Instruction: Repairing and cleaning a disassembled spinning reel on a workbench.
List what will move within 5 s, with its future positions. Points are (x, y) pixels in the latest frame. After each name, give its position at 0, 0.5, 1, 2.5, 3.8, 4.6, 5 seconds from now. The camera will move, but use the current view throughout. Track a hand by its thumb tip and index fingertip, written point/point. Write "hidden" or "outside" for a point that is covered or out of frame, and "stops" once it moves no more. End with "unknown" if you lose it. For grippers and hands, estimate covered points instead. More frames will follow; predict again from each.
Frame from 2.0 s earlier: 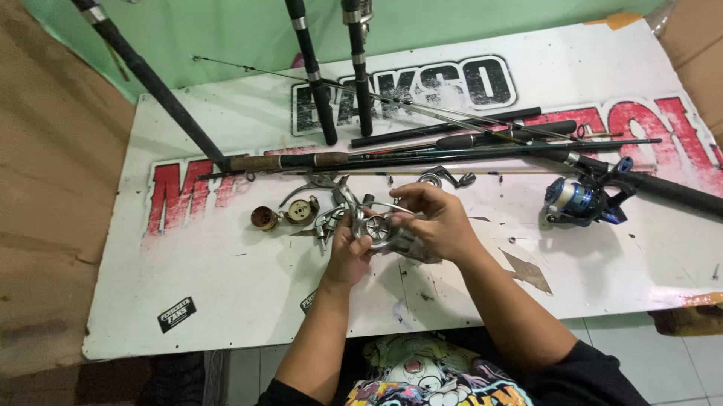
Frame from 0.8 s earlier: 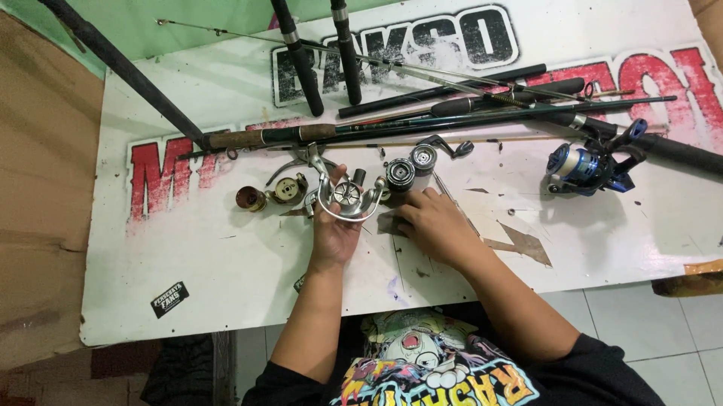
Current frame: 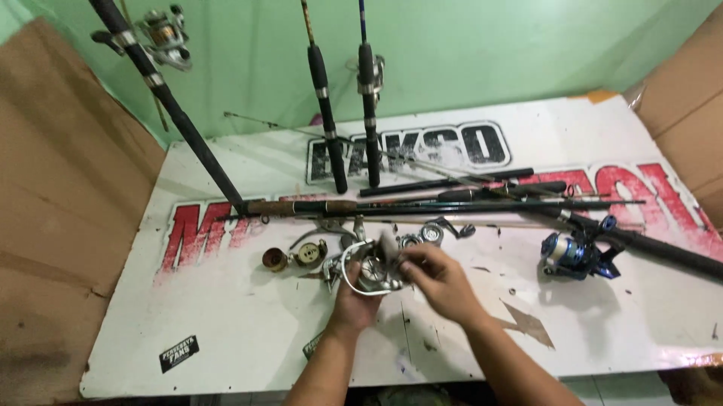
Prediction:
silver reel rotor with bail wire: (372, 270) (363, 275) (359, 274) (358, 271) (363, 272) (377, 242) (379, 242)
gray-brown cleaning cloth: (390, 249) (371, 259) (369, 266) (365, 263) (372, 265) (390, 242) (383, 243)
left hand: (354, 262)/(369, 243) (353, 263)/(374, 253) (351, 262)/(373, 255) (354, 260)/(370, 251) (355, 260)/(370, 252) (369, 234)/(381, 230) (368, 245)/(377, 234)
right hand: (401, 268)/(396, 253) (383, 279)/(378, 271) (374, 289)/(371, 283) (376, 286)/(375, 278) (385, 281)/(382, 272) (397, 260)/(392, 250) (400, 260)/(390, 243)

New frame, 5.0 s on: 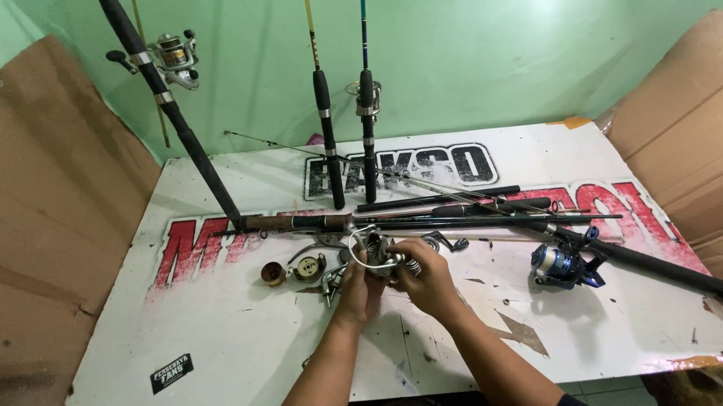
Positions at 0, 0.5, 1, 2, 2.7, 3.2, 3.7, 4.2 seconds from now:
silver reel rotor with bail wire: (374, 251) (377, 258) (379, 262) (385, 268) (383, 267) (385, 271) (379, 266) (385, 272)
gray-brown cleaning cloth: (383, 247) (388, 247) (395, 252) (399, 245) (393, 252) (403, 252) (397, 251) (402, 248)
left hand: (364, 254)/(372, 244) (372, 264)/(376, 242) (372, 266)/(382, 245) (376, 270)/(389, 250) (376, 271)/(394, 254) (376, 276)/(389, 245) (373, 268)/(386, 254) (381, 274)/(392, 247)
right hand: (397, 265)/(388, 249) (400, 268)/(392, 255) (406, 279)/(399, 263) (407, 266)/(404, 260) (412, 266)/(413, 249) (410, 268)/(403, 257) stops

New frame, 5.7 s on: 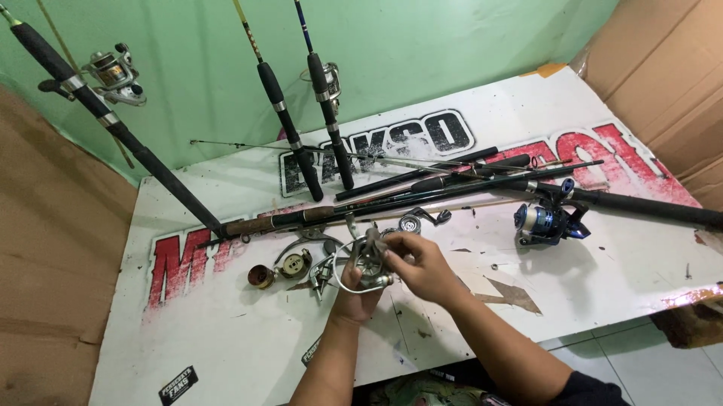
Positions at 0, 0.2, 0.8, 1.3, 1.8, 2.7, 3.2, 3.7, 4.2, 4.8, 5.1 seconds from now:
left hand: (358, 267)/(371, 237) (355, 266)/(366, 234) (353, 270)/(366, 243) (381, 273)/(367, 235) (360, 267)/(368, 239) (358, 269)/(373, 237) (359, 267)/(373, 236) (358, 260)/(367, 236) stops
right hand: (383, 256)/(379, 244) (386, 263)/(377, 250) (387, 265)/(376, 252) (387, 271)/(380, 261) (389, 265)/(382, 254) (384, 262)/(382, 255) (383, 269)/(380, 261) (382, 267)/(379, 254) (385, 258)/(379, 246) stops

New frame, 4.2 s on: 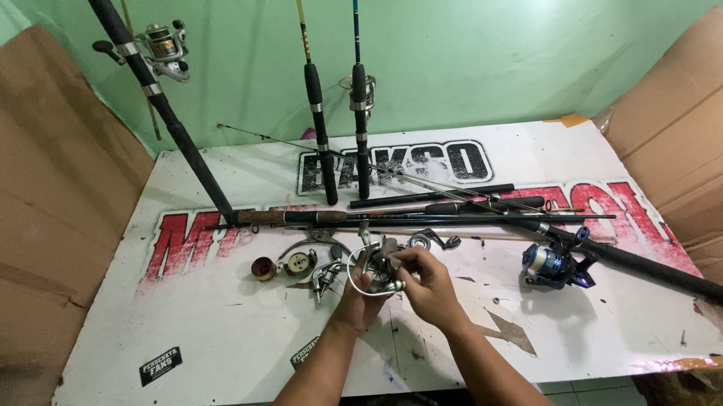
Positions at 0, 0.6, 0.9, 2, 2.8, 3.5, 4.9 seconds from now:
left hand: (368, 270)/(379, 246) (369, 268)/(379, 243) (368, 267)/(380, 247) (363, 272)/(383, 249) (365, 265)/(379, 242) (365, 258)/(379, 240) (359, 256)/(370, 235)

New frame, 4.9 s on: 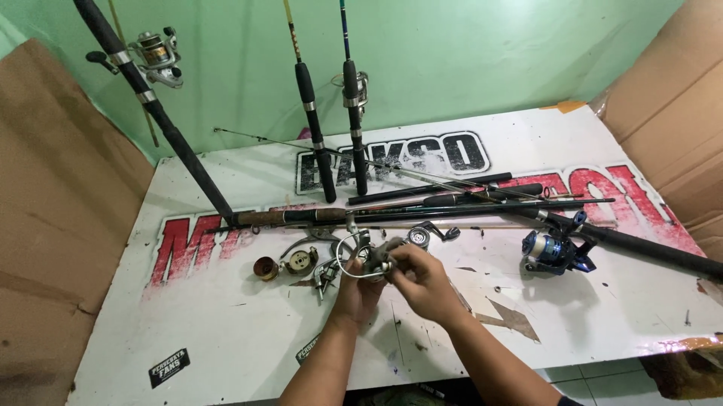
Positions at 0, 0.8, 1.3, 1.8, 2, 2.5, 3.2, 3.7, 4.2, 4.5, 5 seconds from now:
silver reel rotor with bail wire: (369, 258) (370, 261) (370, 260) (360, 252) (360, 246) (373, 250) (371, 259) stops
gray-brown cleaning cloth: (387, 250) (385, 249) (385, 245) (390, 249) (408, 242) (400, 245) (388, 240) (395, 259) (369, 252) stops
left hand: (358, 256)/(368, 235) (361, 259)/(371, 235) (363, 261)/(370, 239) (350, 258)/(359, 248) (351, 251)/(355, 240) (348, 255)/(358, 239) (358, 259)/(366, 235) (366, 263)/(364, 232) (369, 261)/(363, 237) (366, 258)/(365, 236) (364, 262)/(367, 243)
right hand: (389, 272)/(383, 260) (395, 269)/(389, 257) (394, 262)/(387, 250) (391, 266)/(385, 250) (404, 257)/(409, 246) (393, 250)/(396, 238) (387, 262)/(387, 251) (383, 260)/(385, 249) (382, 265)/(377, 256) stops

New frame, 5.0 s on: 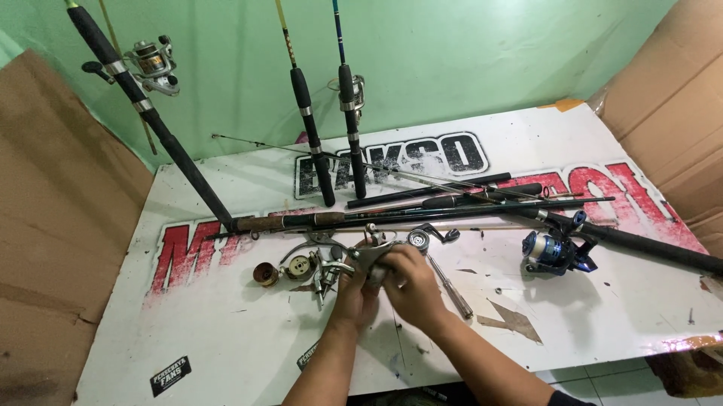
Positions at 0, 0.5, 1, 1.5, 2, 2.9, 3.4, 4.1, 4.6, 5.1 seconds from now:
silver reel rotor with bail wire: (371, 259) (372, 258) (370, 259) (371, 257) (371, 259) (372, 260) (373, 261) (371, 258) (379, 251) (382, 247)
gray-brown cleaning cloth: (371, 258) (393, 262) (369, 260) (369, 260) (371, 256) (372, 257) (389, 260) (368, 255) (374, 245) (378, 242)
left hand: (363, 265)/(366, 246) (361, 263)/(367, 243) (368, 264)/(369, 244) (366, 265)/(366, 241) (367, 268)/(367, 243) (358, 262)/(369, 249) (359, 257)/(373, 249) (356, 254)/(372, 247) (367, 252)/(375, 236) (370, 245)/(376, 234)
right hand: (383, 270)/(378, 262) (391, 263)/(388, 253) (385, 272)/(380, 263) (384, 272)/(378, 268) (385, 269)/(384, 265) (386, 270)/(382, 264) (389, 266)/(385, 254) (384, 269)/(379, 259) (399, 259)/(389, 246) (400, 251)/(397, 237)

